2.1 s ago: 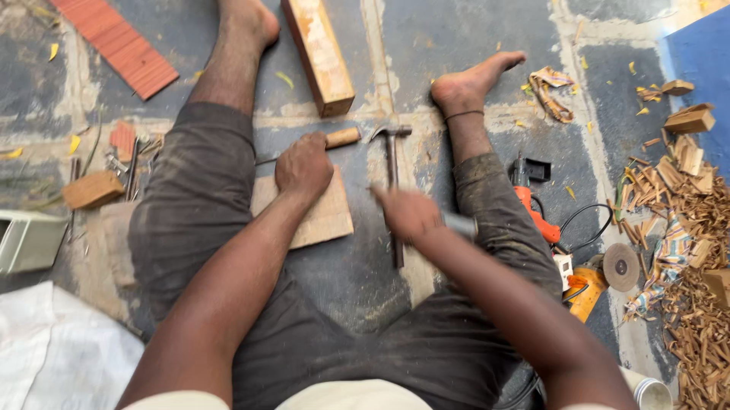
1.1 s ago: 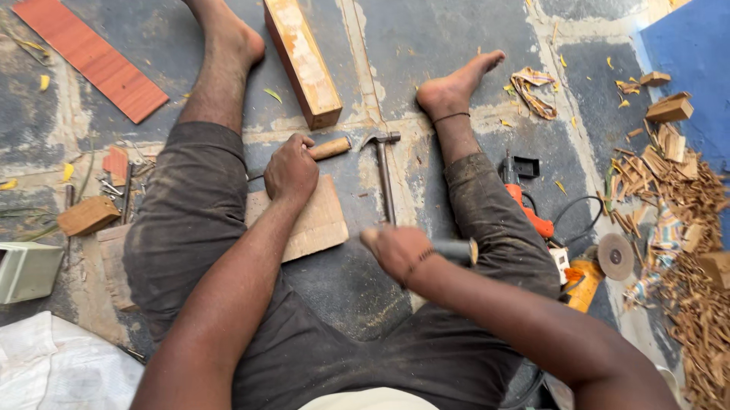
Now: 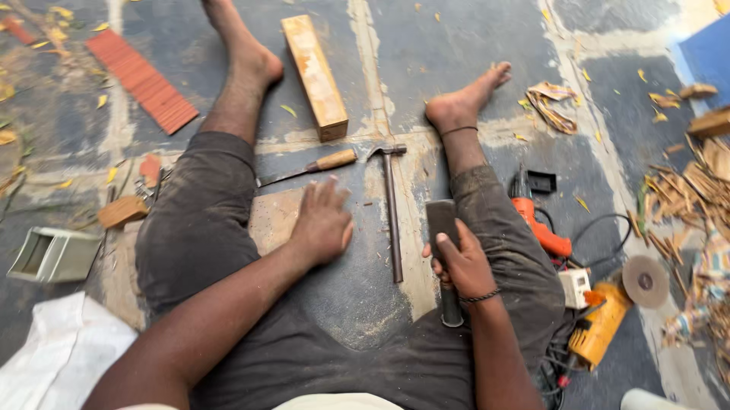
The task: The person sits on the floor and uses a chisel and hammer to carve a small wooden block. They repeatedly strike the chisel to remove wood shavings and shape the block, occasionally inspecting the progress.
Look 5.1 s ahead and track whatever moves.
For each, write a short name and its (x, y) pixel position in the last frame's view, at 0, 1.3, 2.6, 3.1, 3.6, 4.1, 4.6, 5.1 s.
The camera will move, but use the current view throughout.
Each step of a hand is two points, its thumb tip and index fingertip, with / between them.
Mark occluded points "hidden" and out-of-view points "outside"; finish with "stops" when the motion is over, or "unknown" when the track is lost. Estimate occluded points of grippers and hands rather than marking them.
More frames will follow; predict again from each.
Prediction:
wide chisel with grey handle: (446, 262) (451, 267) (416, 247) (426, 249) (421, 254) (418, 263) (409, 266) (446, 252)
broad pale wooden plank block: (265, 225) (273, 231) (271, 234) (281, 244) (291, 248) (296, 249) (293, 245) (292, 264)
left hand: (348, 229)/(341, 223) (350, 228)/(334, 185) (327, 258)/(321, 179) (322, 275)/(355, 206) (328, 249)/(338, 191) (334, 247)/(339, 198) (332, 240)/(328, 216) (333, 264)/(329, 231)
right hand: (440, 232)/(434, 227) (449, 237)/(444, 233) (406, 224)/(409, 222) (419, 225)/(420, 221) (417, 226)/(417, 225) (410, 238)/(410, 236) (402, 245)/(405, 235) (451, 239)/(450, 208)

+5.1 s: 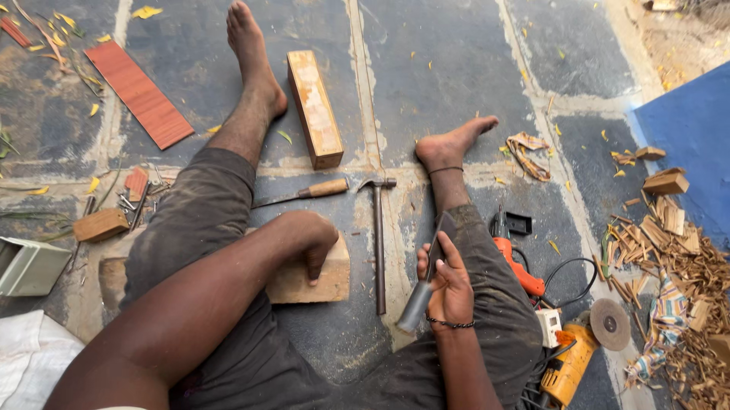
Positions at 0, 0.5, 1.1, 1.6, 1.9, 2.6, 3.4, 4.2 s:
wide chisel with grey handle: (429, 276) (396, 256) (403, 248) (413, 261) (461, 249) (378, 197) (354, 186) (348, 184)
left hand: (315, 281)/(313, 249) (349, 223)/(398, 198) (357, 238)/(367, 223) (312, 286)/(316, 228) (317, 288)/(312, 234) (349, 230)/(351, 222) (330, 216)/(335, 207) (333, 216)/(333, 205)
right hand: (434, 262)/(435, 232) (406, 243)/(387, 218) (422, 230)/(386, 232) (425, 254)/(409, 235) (446, 251)/(445, 230) (362, 211)/(354, 196) (346, 211)/(347, 202) (341, 212)/(344, 199)

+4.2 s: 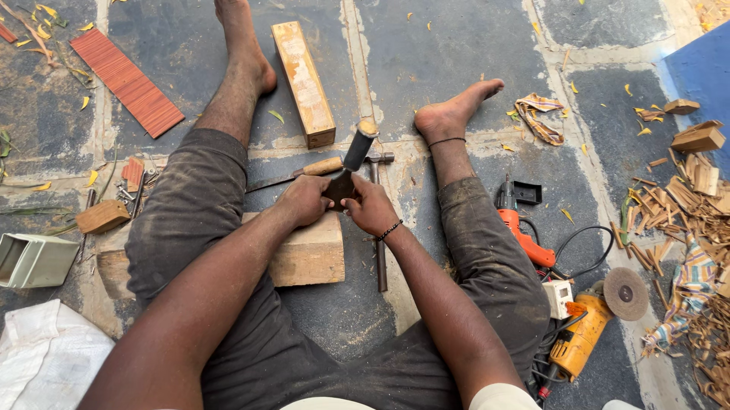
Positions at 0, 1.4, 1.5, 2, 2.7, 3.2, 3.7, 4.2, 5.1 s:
wide chisel with grey handle: (348, 171) (362, 180) (362, 181) (383, 187) (393, 203) (394, 218) (397, 212) (391, 212) (389, 200)
left hand: (334, 204)/(334, 193) (331, 216)/(335, 206) (333, 207)/(338, 203) (345, 208)/(349, 206) (348, 215)/(356, 212) (347, 211)/(352, 210) (342, 213)/(346, 212) (340, 213)/(343, 212) (342, 199)/(343, 200)
right hand: (342, 200)/(344, 187) (352, 214)/(352, 200) (351, 207)/(352, 195) (365, 213)/(364, 200) (364, 223)/(368, 208) (356, 224)/(362, 216) (356, 222)/(363, 213) (353, 223)/(359, 211) (350, 208)/(353, 199)

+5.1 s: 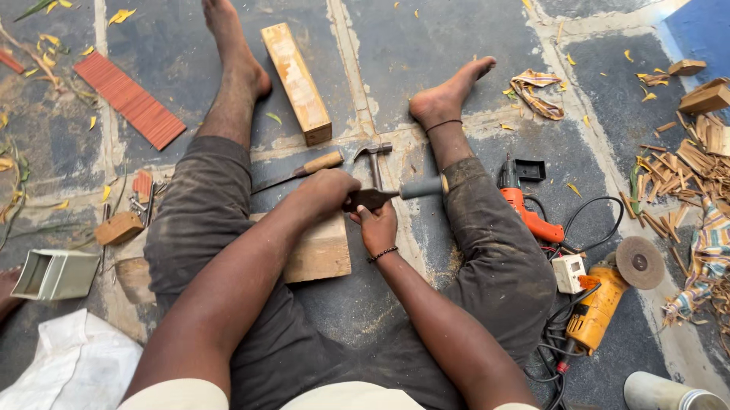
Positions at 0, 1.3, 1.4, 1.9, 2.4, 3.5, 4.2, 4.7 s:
wide chisel with grey handle: (395, 194) (395, 218) (389, 203) (376, 191) (358, 191) (360, 190) (365, 184) (395, 203)
left hand: (348, 197)/(350, 198) (338, 228)/(342, 222) (340, 214)/(342, 212) (334, 219)/(338, 213) (329, 218)/(331, 212) (332, 213)/(335, 209) (337, 218)/(343, 207) (356, 232)/(358, 223)
right hand: (358, 205)/(360, 196) (363, 232)/(362, 222) (358, 219)/(355, 209) (359, 213)/(359, 207) (353, 212)/(354, 205) (354, 211)/(352, 194) (356, 208)/(360, 194) (369, 222)/(370, 216)

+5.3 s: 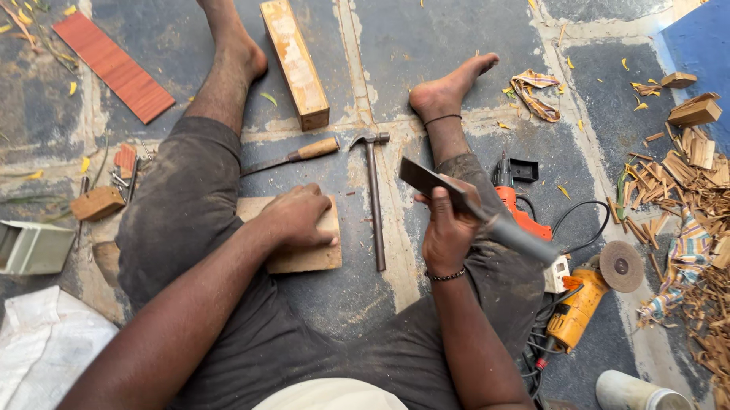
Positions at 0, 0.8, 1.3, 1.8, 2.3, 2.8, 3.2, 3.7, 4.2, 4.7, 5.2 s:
wide chisel with grey handle: (477, 212) (386, 212) (401, 199) (440, 197) (465, 198) (460, 198) (454, 197) (452, 198) (450, 197) (451, 199) (407, 214)
broad pale wooden plank block: (253, 228) (247, 225) (246, 227) (253, 232) (253, 245) (251, 243) (260, 239) (256, 252) (255, 244) (245, 236) (257, 241)
left hand: (332, 245)/(324, 211) (322, 262)/(308, 221) (315, 261)/(327, 213) (325, 245)/(345, 231) (307, 291)/(334, 214) (313, 233)/(318, 216) (320, 237)/(328, 211) (304, 281)/(326, 222) (306, 272)/(332, 213) (301, 264)/(313, 205) (355, 258)/(354, 174)
right hand: (439, 189)/(440, 183) (353, 205)/(347, 197) (371, 194)/(365, 193) (422, 179)/(414, 176) (452, 178)/(447, 172) (449, 174)/(444, 167) (440, 179)/(437, 170) (437, 180)/(433, 173) (436, 180)/(429, 175) (436, 183)/(429, 179) (379, 212)/(384, 208)

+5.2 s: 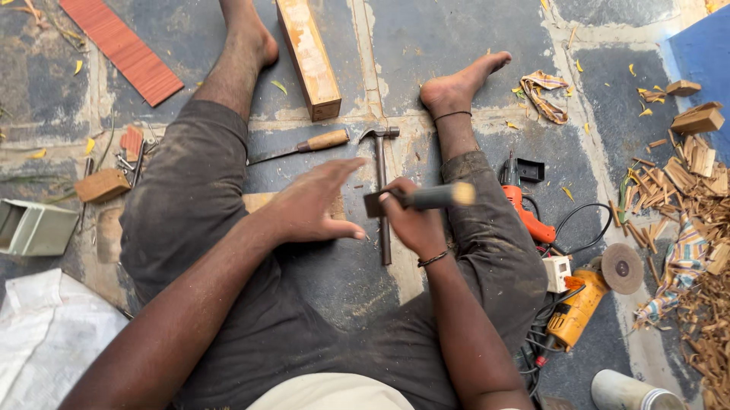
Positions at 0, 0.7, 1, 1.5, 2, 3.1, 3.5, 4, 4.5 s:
wide chisel with grey handle: (411, 200) (299, 133) (324, 143) (330, 158) (376, 159) (385, 156) stops
left hand: (360, 240)/(363, 157) (315, 116)/(305, 128) (340, 150)/(327, 150) (363, 172)/(343, 169) (413, 147)/(394, 153) (420, 149)/(405, 148) (421, 150)/(407, 152) (421, 153)/(404, 155) (412, 158)/(406, 155)
right hand: (383, 197)/(388, 194) (390, 248)/(400, 226) (386, 253)/(390, 226) (383, 260)/(385, 231) (373, 215)/(364, 204) (365, 220)/(357, 214) (366, 220)/(357, 213) (365, 223)/(357, 218) (402, 218)/(397, 208)

